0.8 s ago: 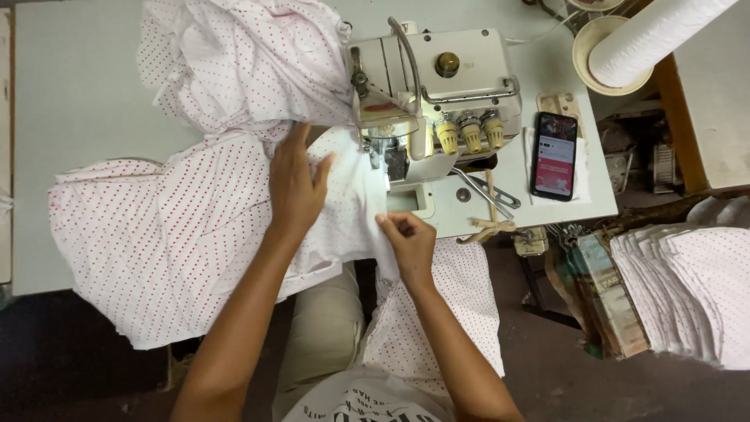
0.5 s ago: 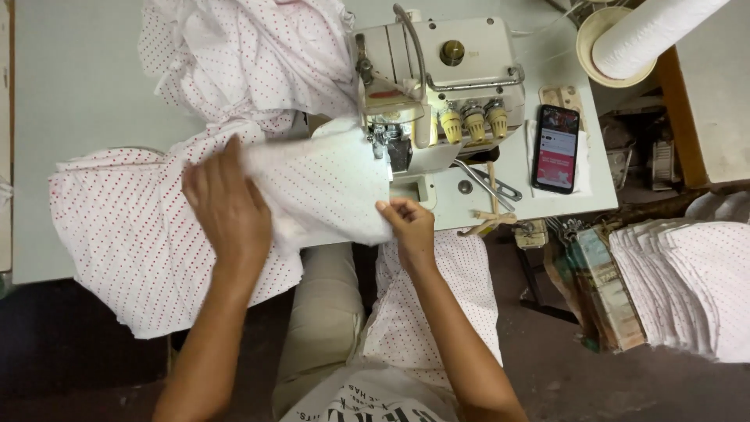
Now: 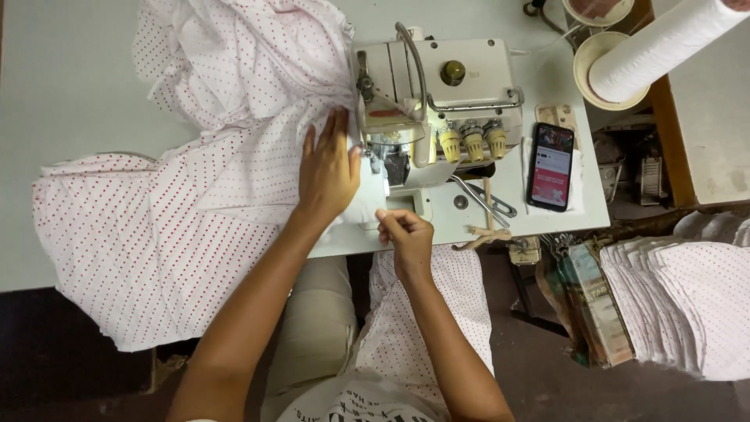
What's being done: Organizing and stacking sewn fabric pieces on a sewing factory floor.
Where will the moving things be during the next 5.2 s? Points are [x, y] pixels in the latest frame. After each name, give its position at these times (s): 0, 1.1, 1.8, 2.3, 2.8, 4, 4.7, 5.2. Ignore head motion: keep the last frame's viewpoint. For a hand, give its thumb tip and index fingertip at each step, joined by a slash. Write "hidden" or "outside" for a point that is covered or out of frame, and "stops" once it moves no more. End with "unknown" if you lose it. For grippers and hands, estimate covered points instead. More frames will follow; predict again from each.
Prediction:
red-dotted white sewn fabric piece: [287, 170] [302, 121] [299, 85] [306, 100] stops
crumpled bunch of dotted fabric: [240, 61] [191, 45] [128, 66] [136, 67] stops
red-dotted white fabric panel: [146, 252] [146, 252] [146, 252] [155, 250] [157, 248] [277, 262] [306, 240] [306, 240]
left hand: [359, 150]/[343, 112] [161, 51]/[124, 80] [242, 54]/[222, 8] [246, 178]/[250, 176] [241, 178]/[245, 173] [343, 195]/[350, 177] [363, 354]/[381, 352] [381, 323]/[375, 324]
right hand: [379, 211]/[378, 217] [388, 204]/[389, 224] [391, 204]/[390, 224] [385, 220]/[385, 237] [292, 255]/[297, 267] [369, 286]/[366, 288] [458, 311]/[453, 308] [430, 348]/[428, 338]

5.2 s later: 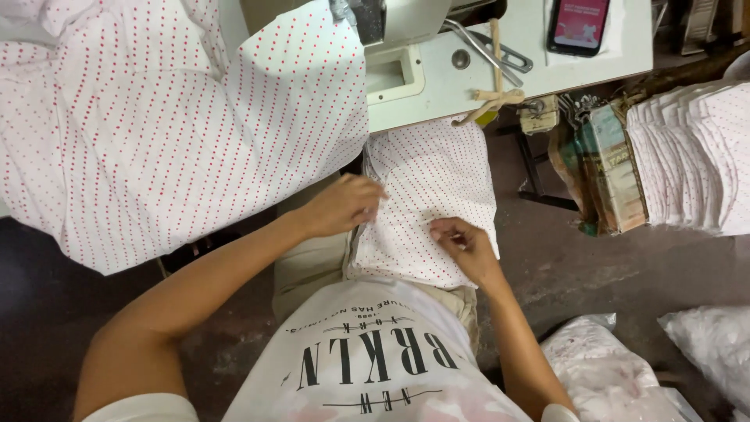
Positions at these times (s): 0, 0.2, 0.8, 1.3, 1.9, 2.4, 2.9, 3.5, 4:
red-dotted white fabric panel: [270, 129] [270, 129] [270, 129] [255, 139] [270, 218] [347, 190] [296, 213] [264, 125] [293, 85]
red-dotted white fabric panel: [424, 205] [433, 202] [330, 291] [275, 149] [274, 230] [359, 197] [313, 215] [265, 126] [294, 86]
left hand: [375, 216]/[368, 218] [451, 162]/[444, 162] [271, 254]/[279, 239] [328, 18]/[308, 16] outside/[5, 311] [210, 181]/[208, 175] [43, 37]/[79, 26] [338, 57]/[332, 25] outside
right hand: [429, 236]/[426, 226] [469, 223]/[476, 208] [395, 359]/[412, 348] [362, 145]/[366, 145] [413, 244]/[409, 235] [478, 232]/[491, 185] [413, 262]/[433, 218] [363, 103]/[361, 105] [351, 93]/[350, 99]

